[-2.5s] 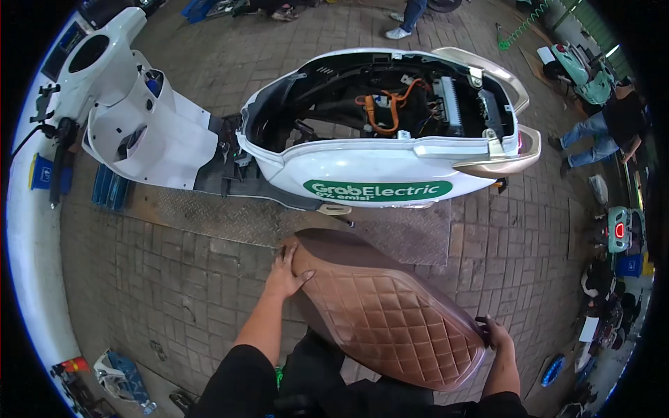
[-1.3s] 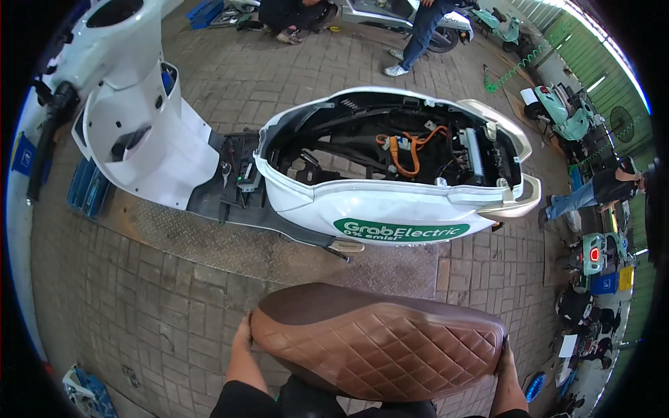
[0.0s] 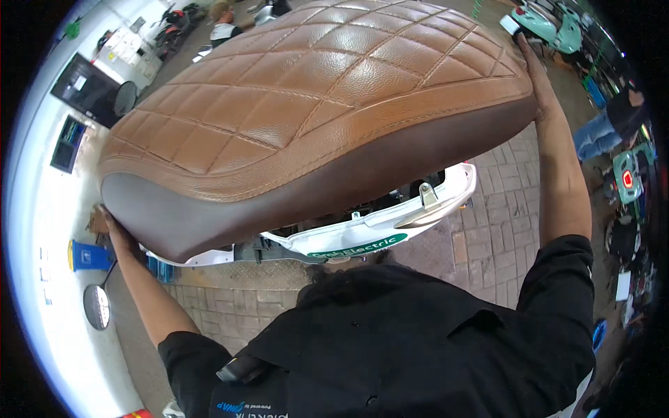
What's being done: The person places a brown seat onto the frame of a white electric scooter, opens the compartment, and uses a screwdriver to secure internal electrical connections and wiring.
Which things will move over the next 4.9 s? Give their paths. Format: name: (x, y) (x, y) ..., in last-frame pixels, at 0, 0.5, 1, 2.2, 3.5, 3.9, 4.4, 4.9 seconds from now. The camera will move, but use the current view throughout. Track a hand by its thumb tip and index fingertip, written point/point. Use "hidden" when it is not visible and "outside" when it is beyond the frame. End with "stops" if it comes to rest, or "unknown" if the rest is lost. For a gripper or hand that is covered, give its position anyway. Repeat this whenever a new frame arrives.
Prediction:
brown quilted scooter seat: (319, 120) (320, 148) (322, 156) (307, 173) (333, 178) (337, 165) (357, 148) (202, 141)
left hand: (98, 205)/(115, 195) (181, 172)/(202, 173) (191, 176)/(210, 174) (193, 206)/(211, 194) (231, 214)/(246, 214) (266, 193)/(253, 177) (329, 226)/(343, 226) (256, 211)/(229, 181)
right hand: (518, 37)/(485, 47) (521, 103)/(504, 108) (518, 121)/(504, 124) (535, 101)/(524, 103) (461, 134)/(464, 136) (447, 134)/(460, 139) (425, 112)/(432, 119) (335, 110)/(316, 84)

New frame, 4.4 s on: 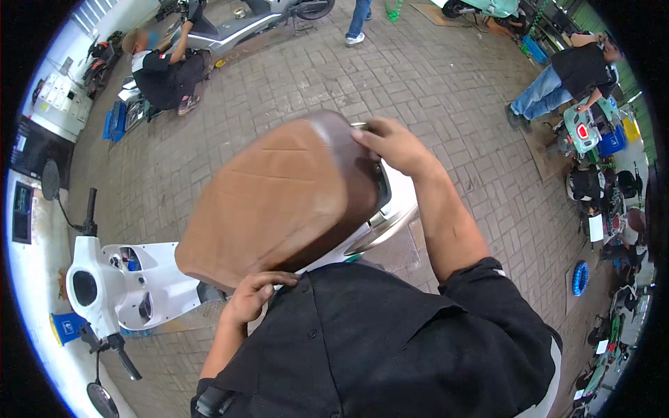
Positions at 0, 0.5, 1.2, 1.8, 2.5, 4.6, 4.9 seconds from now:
brown quilted scooter seat: (280, 204) (132, 223) (114, 277) stops
black under-seat storage tub: hidden (276, 227) (283, 216) (295, 225) (304, 229) (310, 237) (312, 234)
orange power cable with connector: hidden (295, 221) (295, 221) (295, 221) (310, 214) hidden hidden
left hand: (274, 288)/(289, 278) (202, 285)/(166, 263) (223, 254)/(220, 243) (264, 265)/(264, 258) (232, 287)/(234, 281) (205, 254)/(193, 249) (203, 253)/(193, 249)
right hand: (352, 137)/(362, 137) (241, 179)/(216, 145) (366, 173)/(380, 146) (286, 237)/(289, 229) (311, 229)/(312, 227) (305, 231)/(308, 232) (304, 235)/(305, 235)

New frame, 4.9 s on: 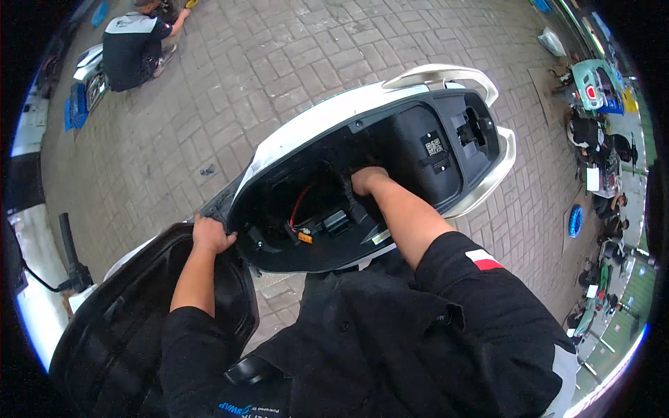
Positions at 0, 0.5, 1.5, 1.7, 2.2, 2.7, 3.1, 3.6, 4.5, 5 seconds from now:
right hand: (363, 188)/(360, 187) (366, 183)/(363, 181) (364, 178)/(363, 178) (369, 179)/(369, 178) (368, 188)/(362, 185) (364, 191)/(364, 188) (365, 190)/(364, 190) (373, 188)/(370, 188) (373, 182)/(370, 179) (372, 182)/(373, 178)

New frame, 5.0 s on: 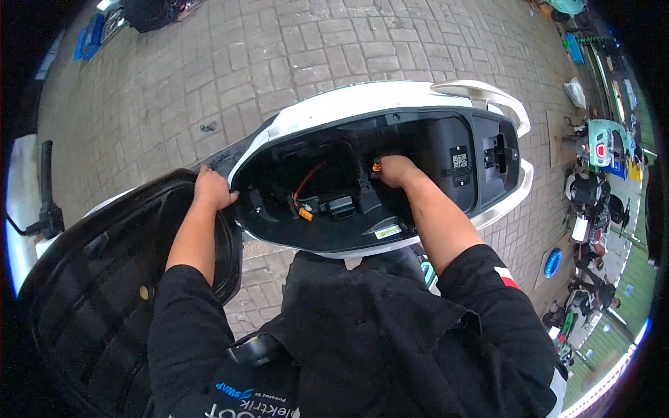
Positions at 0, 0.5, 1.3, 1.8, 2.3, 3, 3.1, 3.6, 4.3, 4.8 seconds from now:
black under-seat storage tub: (374, 180) (377, 180) (376, 179) (369, 166) (360, 150) (371, 161) (370, 160) (372, 167) (380, 171) (376, 173)
orange power cable with connector: (376, 167) (368, 174) (383, 170) (393, 148) (389, 135) (381, 153) (380, 154) (375, 167) (349, 164) (342, 167)
left hand: (237, 196)/(217, 188) (327, 148)/(327, 123) (370, 185)/(368, 165) (377, 176)/(373, 171) (375, 174)/(374, 166) (368, 177)/(367, 175) (369, 178)/(369, 176) (374, 167)/(364, 170) (385, 166)/(380, 170) (376, 157)/(376, 155)
right hand: (380, 175)/(382, 172) (379, 179)/(375, 178) (389, 176)/(382, 167) (385, 162)/(390, 150) (380, 149)/(381, 139) (375, 160)/(373, 146) (380, 160)/(378, 144) (460, 124)/(475, 84) (504, 143)/(511, 126) (505, 136)/(503, 124)

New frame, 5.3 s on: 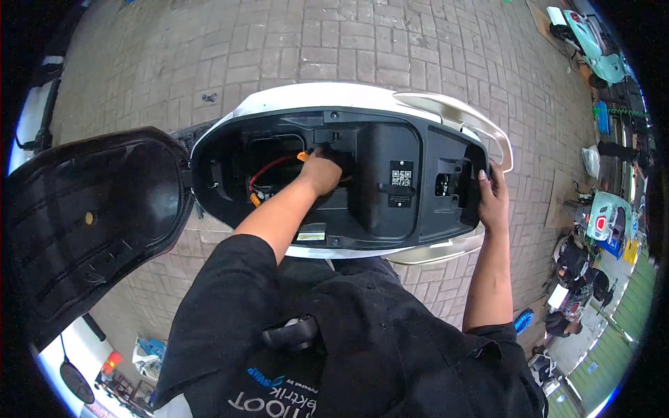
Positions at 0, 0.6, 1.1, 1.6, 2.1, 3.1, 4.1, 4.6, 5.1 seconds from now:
orange power cable with connector: (305, 157) (295, 174) (306, 173) (346, 164) (338, 168) (324, 166) (335, 165) (340, 158) (336, 163)
left hand: (331, 176)/(327, 178) (330, 174)/(325, 175) (343, 170)/(334, 167) (334, 170)/(325, 162) (317, 173)/(317, 171) (305, 178)/(302, 156) (319, 157)/(313, 165) (324, 157)/(320, 158) (324, 161)/(320, 164)
right hand: (480, 173)/(482, 161) (481, 174)/(483, 161) (480, 172)/(482, 159) (480, 172)/(489, 160) (383, 186)/(407, 136) unknown

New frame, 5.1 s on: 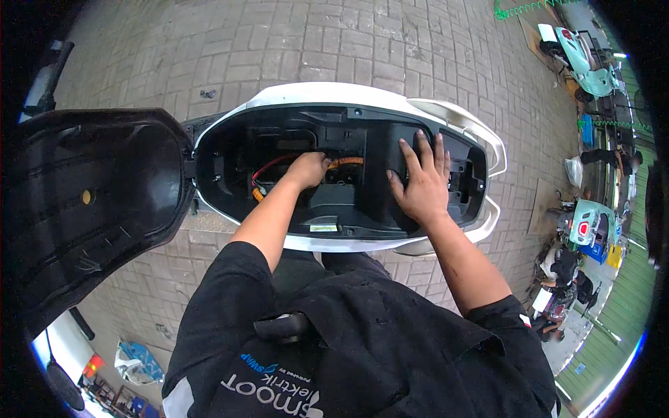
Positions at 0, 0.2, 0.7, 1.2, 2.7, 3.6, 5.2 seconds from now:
orange power cable with connector: (342, 161) (347, 162) (341, 166) (341, 166) (341, 166) (341, 166) (327, 163)
left hand: (329, 159)/(323, 163) (337, 165)/(328, 169) (284, 154)/(278, 155) (229, 208)/(225, 207) (231, 113)/(232, 98) (287, 94)/(280, 85) (317, 170)/(308, 162)

